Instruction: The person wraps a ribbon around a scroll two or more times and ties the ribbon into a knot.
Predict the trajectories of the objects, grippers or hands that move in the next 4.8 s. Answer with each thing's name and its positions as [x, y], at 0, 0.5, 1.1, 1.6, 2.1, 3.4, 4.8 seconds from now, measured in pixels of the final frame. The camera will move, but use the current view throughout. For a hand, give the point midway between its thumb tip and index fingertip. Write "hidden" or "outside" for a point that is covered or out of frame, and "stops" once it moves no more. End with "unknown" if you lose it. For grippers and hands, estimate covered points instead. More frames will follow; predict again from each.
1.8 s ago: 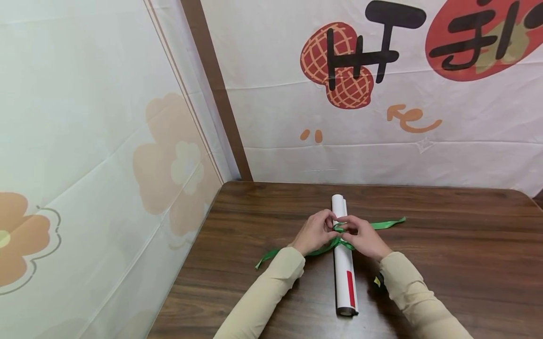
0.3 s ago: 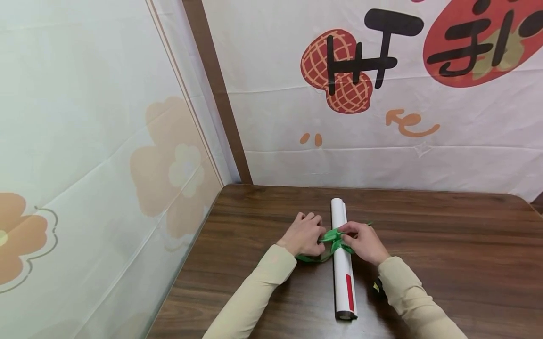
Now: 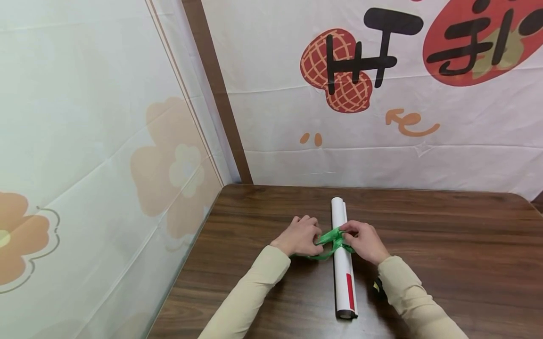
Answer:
left hand: [305, 245] [312, 241] [313, 245] [305, 257] [301, 267] [312, 306] [346, 338]

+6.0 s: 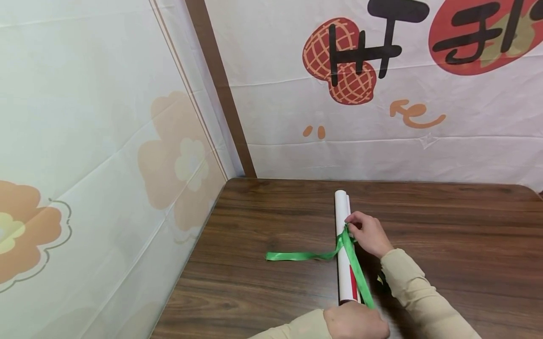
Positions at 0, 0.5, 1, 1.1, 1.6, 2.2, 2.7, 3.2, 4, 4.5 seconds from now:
right hand: [335, 223] [336, 223] [336, 224] [336, 225] [335, 225] [335, 226] [334, 227] [338, 229] [346, 239] [344, 238]

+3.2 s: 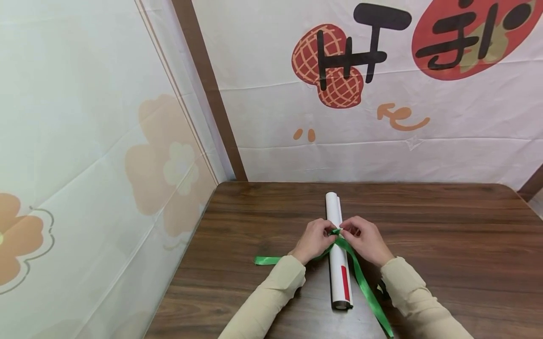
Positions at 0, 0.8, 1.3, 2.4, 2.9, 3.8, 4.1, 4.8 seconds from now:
right hand: [329, 230] [337, 240] [335, 239] [332, 235] [330, 231] stops

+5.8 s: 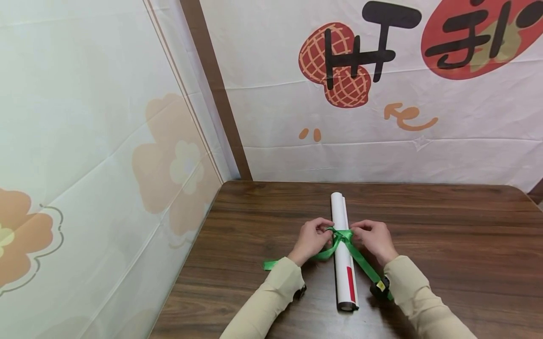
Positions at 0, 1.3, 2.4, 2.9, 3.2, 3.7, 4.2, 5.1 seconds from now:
left hand: [321, 229] [311, 231] [314, 231] [305, 234] [314, 230] [308, 227] [315, 231] [311, 229]
right hand: [341, 227] [356, 235] [347, 233] [348, 235] [345, 235] [341, 232] [337, 233] [346, 234]

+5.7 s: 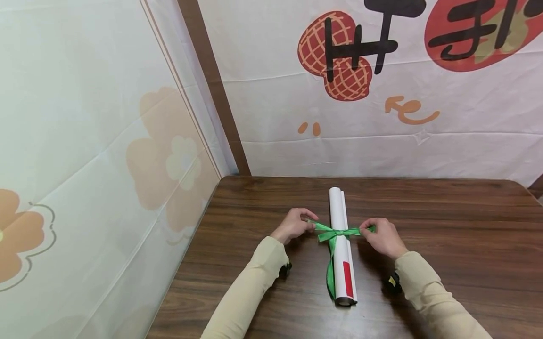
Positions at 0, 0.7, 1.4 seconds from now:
right hand: [349, 230] [350, 227] [357, 222]

